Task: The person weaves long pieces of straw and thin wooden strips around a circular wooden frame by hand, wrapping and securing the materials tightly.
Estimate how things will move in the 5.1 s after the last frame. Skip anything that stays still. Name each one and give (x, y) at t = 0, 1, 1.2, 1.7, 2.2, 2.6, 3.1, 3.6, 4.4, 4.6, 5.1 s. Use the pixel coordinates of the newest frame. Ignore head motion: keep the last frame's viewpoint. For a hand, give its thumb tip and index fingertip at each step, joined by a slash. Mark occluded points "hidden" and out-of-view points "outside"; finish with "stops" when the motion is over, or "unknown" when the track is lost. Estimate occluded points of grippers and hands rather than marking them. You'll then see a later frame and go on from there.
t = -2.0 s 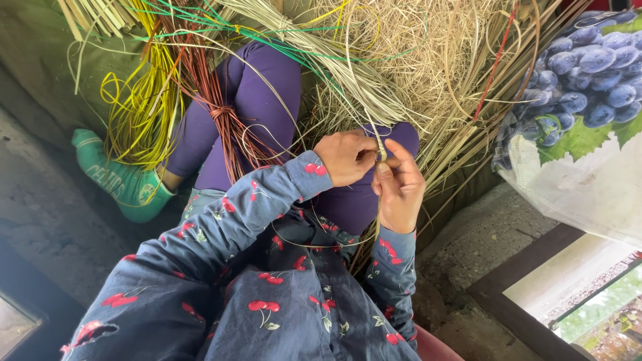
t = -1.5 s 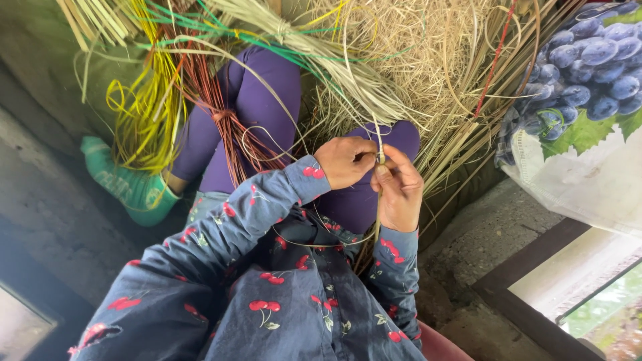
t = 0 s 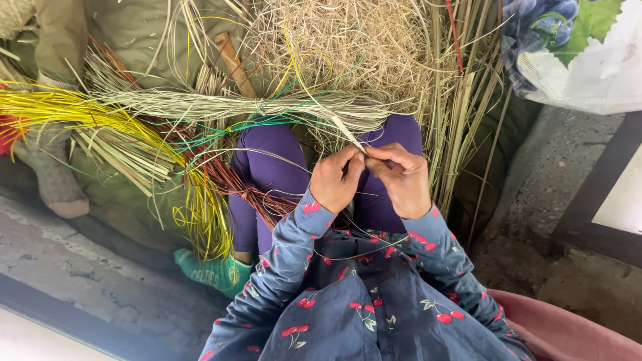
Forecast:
circular wooden hoop: hidden hidden hidden hidden hidden hidden hidden (298, 99) (375, 204) (390, 159) (375, 204)
thin straight wooden strip: (363, 150) (364, 157) (366, 156) (370, 158) (368, 153) (391, 159) (474, 194) (488, 183) (390, 149) (388, 154) (376, 159)
long thin straw strand: (286, 160) (291, 159) (292, 159) (294, 161) (295, 160) (303, 169) (409, 184) (402, 202) (353, 178) (348, 179) (335, 169)
left hand: (359, 157)/(361, 164) (357, 159)/(360, 168) (356, 154)/(360, 154) (362, 150)/(364, 154) (364, 152)/(368, 156) (381, 171)/(385, 167) (407, 121)/(412, 106) (321, 127)/(334, 104) (329, 106)/(336, 104) (322, 78)/(338, 68) (335, 100)/(334, 102)
right hand: (364, 162)/(367, 148) (365, 164)/(365, 149) (367, 163)/(368, 149) (368, 164)/(371, 145) (374, 163)/(376, 150) (394, 162)/(396, 150) (483, 176)/(482, 165) (508, 175)/(506, 167) (378, 87)/(376, 78) (373, 84)/(368, 78) (353, 88)/(345, 82)

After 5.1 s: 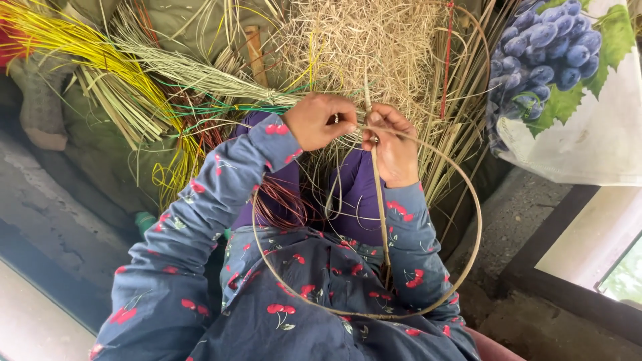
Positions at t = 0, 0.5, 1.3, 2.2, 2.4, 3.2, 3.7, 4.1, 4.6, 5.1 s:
circular wooden hoop: (367, 221) (390, 202) (398, 195) (384, 190) (388, 191) (400, 195) (448, 204) (427, 211) (414, 215) (416, 206)
thin straight wooden strip: (378, 180) (377, 173) (385, 178) (378, 180) (380, 183) (388, 186) (435, 181) (417, 195) (402, 199) (408, 197)
long thin straw strand: (339, 180) (342, 180) (333, 179) (343, 188) (355, 186) (332, 150) (353, 102) (326, 172) (307, 155) (300, 156)
left hand: (356, 120)/(354, 121) (379, 103)/(376, 97) (390, 84)/(395, 82) (391, 81)/(387, 88) (395, 55)/(406, 52) (403, 114)/(399, 85) (233, 79)/(224, 112) (262, 129)/(231, 86) (416, 111)/(416, 106) (413, 105)/(413, 112)
right hand: (374, 114)/(369, 107) (385, 106)/(382, 105) (395, 96)/(394, 92) (399, 90)/(399, 94) (412, 86)/(411, 90) (411, 92)/(411, 88) (479, 105)/(478, 101) (448, 107)/(443, 99) (426, 113)/(426, 110) (424, 110)/(420, 102)

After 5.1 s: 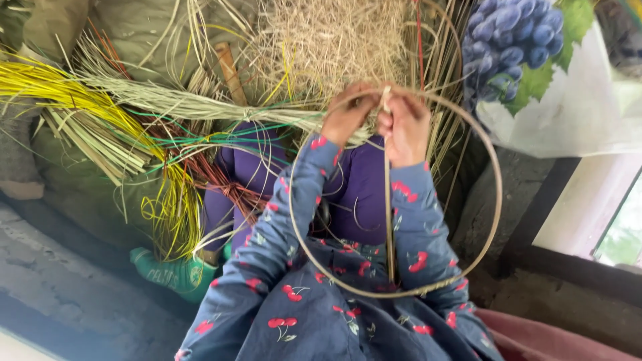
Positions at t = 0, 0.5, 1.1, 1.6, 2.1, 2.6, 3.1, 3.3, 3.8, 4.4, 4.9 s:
circular wooden hoop: (395, 193) (394, 179) (388, 187) (399, 201) (402, 205) (391, 198) (403, 199) (401, 200) (391, 203) (402, 203) (398, 197)
thin straight wooden strip: (387, 186) (382, 185) (381, 186) (399, 193) (397, 192) (403, 187) (403, 185) (401, 185) (399, 189) (393, 191) (396, 176)
long thin straw strand: (276, 160) (270, 163) (271, 171) (284, 167) (281, 161) (282, 153) (289, 162) (284, 162) (281, 165) (288, 170) (279, 163)
left hand: (378, 95)/(379, 102) (379, 86)/(379, 90) (380, 98)/(383, 89) (391, 94)/(391, 86) (411, 93)/(415, 88) (409, 82)/(410, 70) (416, 96)/(415, 92) (414, 91)/(417, 84) (408, 90)/(413, 78) (410, 85)/(406, 80) (411, 69)/(406, 72)
right hand: (389, 99)/(384, 91) (384, 90)/(388, 90) (392, 96)/(387, 88) (428, 100)/(425, 87) (418, 101)/(414, 91) (422, 92)/(418, 82) (426, 96)/(423, 88) (419, 99)/(417, 90) (418, 99)/(418, 90) (408, 92)/(409, 87) (409, 100)/(407, 90)

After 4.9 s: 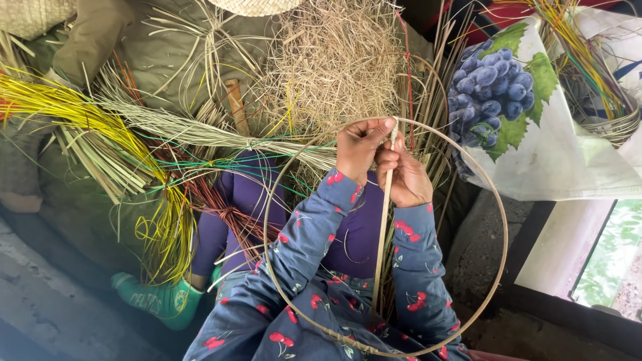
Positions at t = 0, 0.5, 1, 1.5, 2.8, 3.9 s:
circular wooden hoop: (386, 236) (331, 162) (360, 147) (462, 197) (292, 187) (368, 211)
thin straight wooden strip: (384, 216) (377, 200) (382, 195) (381, 175) (354, 213) (372, 203)
long thin straw strand: (271, 196) (269, 194) (266, 196) (263, 196) (265, 194) (256, 190)
left hand: (400, 117)/(395, 120) (401, 105)/(400, 112) (419, 113)/(414, 119) (371, 111)/(371, 115) (359, 112)/(358, 123) (378, 108)/(379, 111)
right hand: (398, 144)/(396, 136) (401, 131)/(408, 128) (412, 137)/(401, 131) (379, 147)/(378, 139) (360, 154)/(355, 150) (384, 139)/(369, 138)

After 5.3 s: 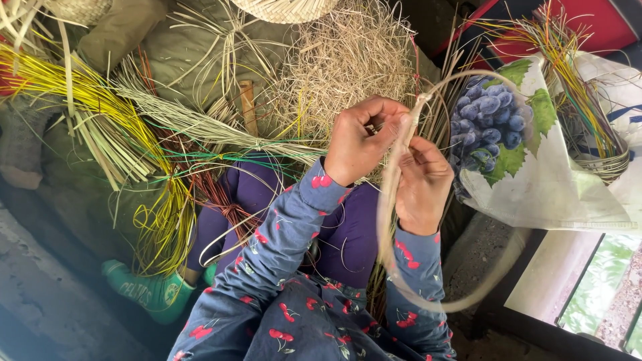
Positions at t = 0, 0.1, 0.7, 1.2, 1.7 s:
circular wooden hoop: (457, 191) (422, 218) (351, 205) (446, 178) (405, 212)
thin straight wooden strip: (393, 186) (391, 192) (378, 181) (385, 178) (388, 200)
left hand: (405, 116)/(408, 114) (403, 115)/(407, 112) (399, 129)/(402, 126) (400, 124)/(404, 124) (393, 127)/(396, 125)
right hand: (399, 150)/(399, 140) (399, 146)/(397, 134) (401, 151)/(407, 136) (399, 147)/(407, 134) (399, 142)/(387, 137)

